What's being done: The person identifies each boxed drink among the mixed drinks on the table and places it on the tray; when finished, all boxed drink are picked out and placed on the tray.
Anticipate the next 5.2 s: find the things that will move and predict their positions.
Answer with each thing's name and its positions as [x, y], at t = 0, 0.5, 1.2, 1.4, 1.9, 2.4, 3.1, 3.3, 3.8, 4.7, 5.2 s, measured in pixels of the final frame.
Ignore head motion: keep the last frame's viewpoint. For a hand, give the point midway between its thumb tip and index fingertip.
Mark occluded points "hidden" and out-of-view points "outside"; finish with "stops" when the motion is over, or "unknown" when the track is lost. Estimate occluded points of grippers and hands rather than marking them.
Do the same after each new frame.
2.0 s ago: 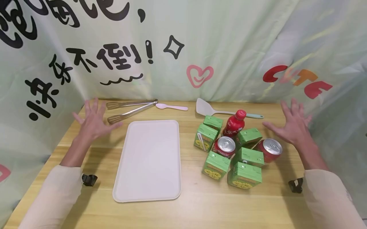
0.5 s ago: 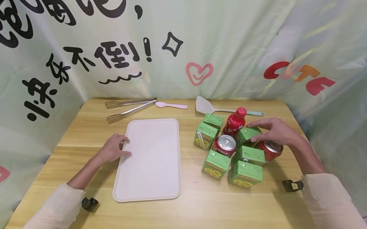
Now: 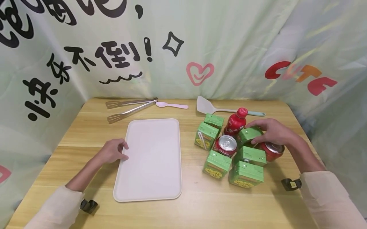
green drink carton: [248, 136] [249, 137] [252, 132] [253, 131] [257, 124] [245, 123] [187, 134] [170, 136] [149, 132] [137, 121] [137, 121]
right hand: [252, 137] [253, 137] [257, 130] [258, 128] [264, 119] [250, 118] [186, 129] [169, 130] [147, 126] [135, 114] [137, 113]

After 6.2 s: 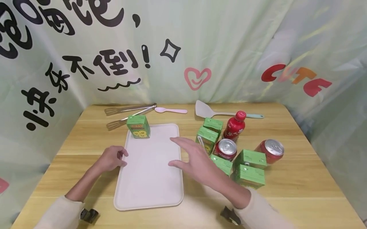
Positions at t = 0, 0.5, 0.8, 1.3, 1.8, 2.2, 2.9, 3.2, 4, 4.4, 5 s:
green drink carton: [223, 165] [223, 165] [223, 165] [218, 168] [216, 170] [215, 170] [201, 165] [186, 162] [158, 148] [145, 144] [136, 140]
left hand: [128, 162] [129, 162] [129, 161] [129, 161] [128, 161] [128, 162] [129, 165] [128, 168] [126, 178] stops
right hand: [172, 151] [209, 162] [221, 166] [223, 168] [219, 170] [216, 169] [201, 162] [187, 160] [156, 143] [143, 140] [134, 136]

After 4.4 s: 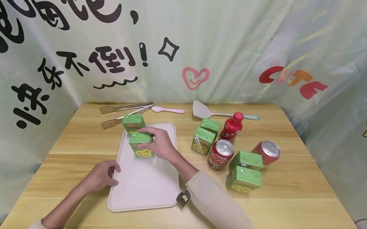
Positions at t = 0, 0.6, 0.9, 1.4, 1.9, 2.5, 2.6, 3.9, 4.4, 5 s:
green drink carton: [142, 144] [132, 140] [132, 139] stops
right hand: [140, 140] [130, 136] [130, 134] [129, 133] [137, 135] [175, 148] [184, 151] [252, 180] [250, 179] [248, 179]

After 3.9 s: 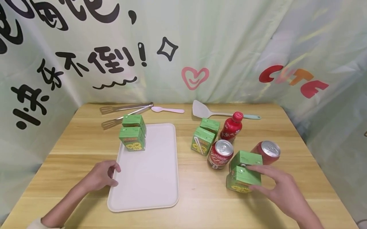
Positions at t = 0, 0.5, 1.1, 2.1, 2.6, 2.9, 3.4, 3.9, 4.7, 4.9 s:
green drink carton: [243, 179] [244, 180] [242, 181] [203, 177] [176, 168] [154, 160] [140, 154] [131, 154] stops
right hand: [252, 181] [250, 180] [248, 180] [205, 175] [177, 165] [155, 156] [139, 150] [129, 150] stops

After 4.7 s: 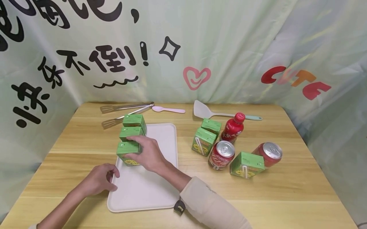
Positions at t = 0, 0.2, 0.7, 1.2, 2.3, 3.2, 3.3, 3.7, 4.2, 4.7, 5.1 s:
green drink carton with straw: [247, 165] [247, 165] [247, 165] [247, 165] [247, 164] [247, 168] [247, 168] [246, 167] [246, 172] [226, 174] [201, 168]
right hand: [127, 148] [130, 147] [154, 148] [198, 152] [251, 162] [254, 165] [254, 166] [253, 164] [251, 170] [229, 173] [203, 166]

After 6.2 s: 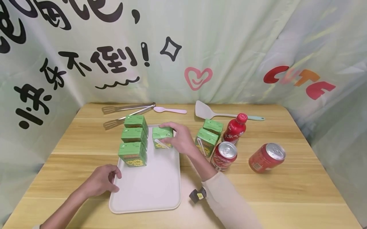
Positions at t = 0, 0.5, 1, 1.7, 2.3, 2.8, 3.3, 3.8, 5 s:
green drink carton with straw: [163, 137] [159, 130] [158, 126] stops
green drink carton with straw: [206, 141] [206, 141] [206, 141] [206, 141] [206, 141] [206, 141] [204, 143] [203, 143] [197, 142]
right hand: [162, 134] [159, 125] [158, 121] [159, 119] [181, 128] [205, 136] [211, 137] [208, 138] [198, 137]

